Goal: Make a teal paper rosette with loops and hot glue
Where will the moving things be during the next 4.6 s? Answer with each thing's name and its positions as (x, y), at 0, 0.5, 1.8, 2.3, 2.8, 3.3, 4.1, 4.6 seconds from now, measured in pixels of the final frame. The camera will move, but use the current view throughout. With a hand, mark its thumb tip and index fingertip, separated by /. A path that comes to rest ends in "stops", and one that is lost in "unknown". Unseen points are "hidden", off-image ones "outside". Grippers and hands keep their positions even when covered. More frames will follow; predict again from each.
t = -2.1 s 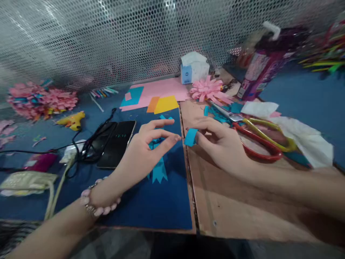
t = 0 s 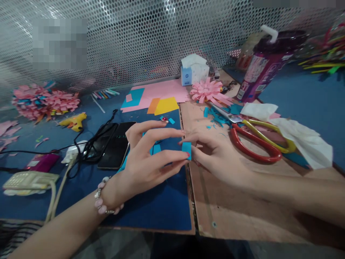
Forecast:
left hand: (182, 158)/(186, 157) (177, 152)/(180, 150) (182, 165)/(177, 147) (176, 161)/(181, 159) (174, 159)/(173, 155) (175, 158)/(171, 156) (179, 164)/(166, 163) (173, 157)/(169, 153)
right hand: (187, 146)/(181, 146) (187, 157)/(176, 138) (187, 151)/(179, 148) (185, 148)/(180, 147) (184, 148)/(180, 146) (182, 148)/(179, 147) stops

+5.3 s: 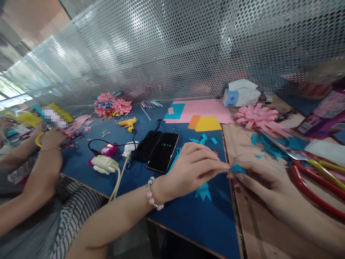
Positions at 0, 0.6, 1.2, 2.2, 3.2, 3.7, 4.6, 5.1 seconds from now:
left hand: (224, 172)/(228, 167) (214, 164)/(219, 162) (219, 169)/(219, 166) (221, 164)/(225, 161) (220, 165)/(219, 166) (218, 156)/(218, 159) (220, 164)/(223, 162) (221, 164)/(219, 163)

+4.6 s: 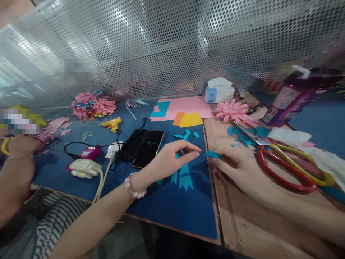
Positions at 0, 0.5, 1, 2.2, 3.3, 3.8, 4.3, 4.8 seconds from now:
small teal paper strip: (212, 155) (211, 155) hidden (214, 149) (214, 150) (214, 150) (203, 165) (200, 172)
left hand: (198, 154)/(201, 153) (198, 154)/(197, 154) (191, 140)/(189, 146) (199, 219)/(202, 184) (190, 193)/(202, 177) (193, 207)/(202, 190) (201, 229)/(206, 196) (200, 236)/(208, 209)

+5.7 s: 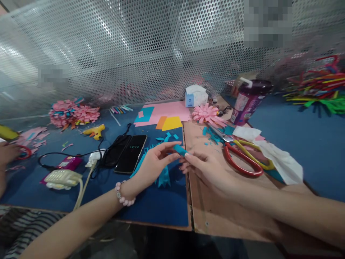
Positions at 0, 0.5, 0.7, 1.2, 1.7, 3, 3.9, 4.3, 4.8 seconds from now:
small teal paper strip: (180, 150) (180, 156) (181, 161) (181, 163) (182, 165) stops
left hand: (180, 155)/(180, 144) (178, 161)/(179, 152) (180, 165)/(182, 157) (181, 168)/(184, 159) (182, 170)/(185, 160) (182, 171)/(187, 162) stops
right hand: (185, 155)/(182, 160) (186, 157)/(183, 156) (186, 158)/(186, 162) (184, 161)/(185, 167) (184, 163)/(184, 169) (185, 167)/(183, 173) (186, 168)/(182, 174) (185, 168)/(181, 174) (185, 167)/(183, 171)

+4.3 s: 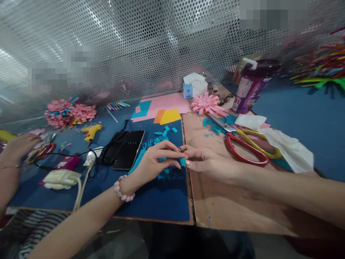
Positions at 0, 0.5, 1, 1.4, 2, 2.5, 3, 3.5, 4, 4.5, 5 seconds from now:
small teal paper strip: (183, 162) (181, 161) (183, 157) (183, 158) (181, 156) (182, 157) (179, 163) (181, 165) (179, 163) (180, 162) (182, 155)
left hand: (181, 165)/(187, 156) (181, 164)/(186, 155) (180, 161)/(186, 150) (179, 158)/(186, 149) (178, 153)/(182, 156) (179, 159)/(183, 157) (178, 160)/(179, 164) (180, 161)/(179, 166) (179, 160)/(179, 165) (180, 161)/(180, 166) (176, 148)/(180, 152)
right hand: (183, 162)/(180, 169) (183, 161)/(181, 165) (183, 154)/(186, 159) (182, 151)/(185, 159) (184, 152)/(183, 148) (183, 150)/(185, 156) (182, 155)/(181, 157) (184, 154)/(183, 159) (183, 151)/(182, 158) (184, 153)/(184, 160) (187, 146)/(189, 152)

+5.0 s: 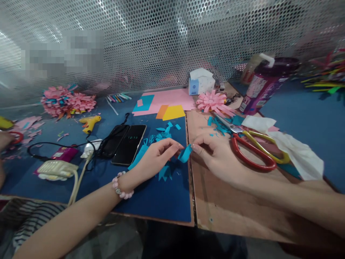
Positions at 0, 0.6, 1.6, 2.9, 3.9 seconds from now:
small teal paper strip: (186, 153) (166, 131) (169, 132) (171, 133) (173, 135)
left hand: (180, 146)/(184, 150) (171, 135)/(169, 135) (172, 135)/(170, 135) (173, 138)/(175, 138) (175, 138)/(175, 140)
right hand: (192, 144)/(193, 151) (183, 175)/(174, 165) (185, 177)/(188, 179) (192, 180)/(180, 176) (190, 180)/(180, 176)

